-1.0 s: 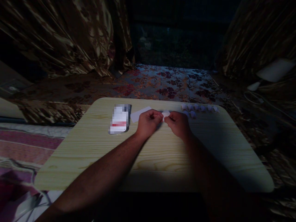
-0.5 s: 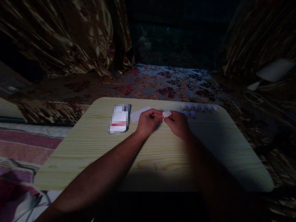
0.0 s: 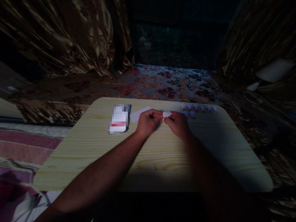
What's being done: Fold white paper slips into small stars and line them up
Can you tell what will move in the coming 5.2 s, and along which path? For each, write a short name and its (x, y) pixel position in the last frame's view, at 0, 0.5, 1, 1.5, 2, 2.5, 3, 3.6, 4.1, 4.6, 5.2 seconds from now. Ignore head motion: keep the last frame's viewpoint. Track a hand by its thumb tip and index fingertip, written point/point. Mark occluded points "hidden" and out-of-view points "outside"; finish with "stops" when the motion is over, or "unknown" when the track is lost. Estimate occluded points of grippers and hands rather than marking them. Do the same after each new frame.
left hand: (165, 118)/(163, 115) (164, 117)/(162, 115) (164, 116)/(162, 117) (158, 113)/(158, 114) (161, 116)/(162, 117) (162, 117)/(164, 118) (163, 117)/(163, 117) (162, 115)/(162, 116) stops
right hand: (165, 119)/(166, 122) (164, 119)/(165, 123) (163, 118)/(164, 122) (165, 116)/(168, 114) (165, 118)/(164, 117) (166, 118)/(165, 118) (166, 118)/(164, 118) (165, 118)/(164, 119) (165, 117)/(165, 118) (166, 117)/(166, 118) (166, 116)/(165, 114)

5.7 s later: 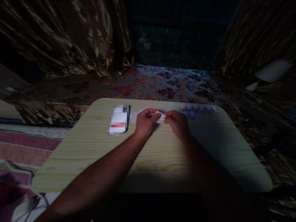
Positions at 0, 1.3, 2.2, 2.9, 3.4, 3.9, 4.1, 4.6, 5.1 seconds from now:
left hand: (162, 114)/(159, 113) (163, 116)/(161, 115) (163, 116)/(160, 115) (162, 116)/(160, 115) (164, 117)/(161, 117) (165, 118)/(161, 118) (166, 120)/(163, 118) (164, 116)/(161, 118) (165, 118)/(162, 120)

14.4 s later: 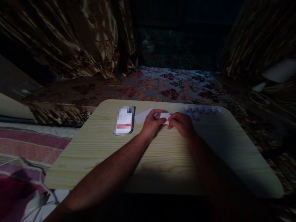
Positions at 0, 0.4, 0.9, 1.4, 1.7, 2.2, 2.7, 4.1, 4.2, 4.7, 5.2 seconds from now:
left hand: (167, 120)/(163, 112) (167, 119)/(161, 112) (168, 120)/(165, 114) (170, 121)/(166, 121) stops

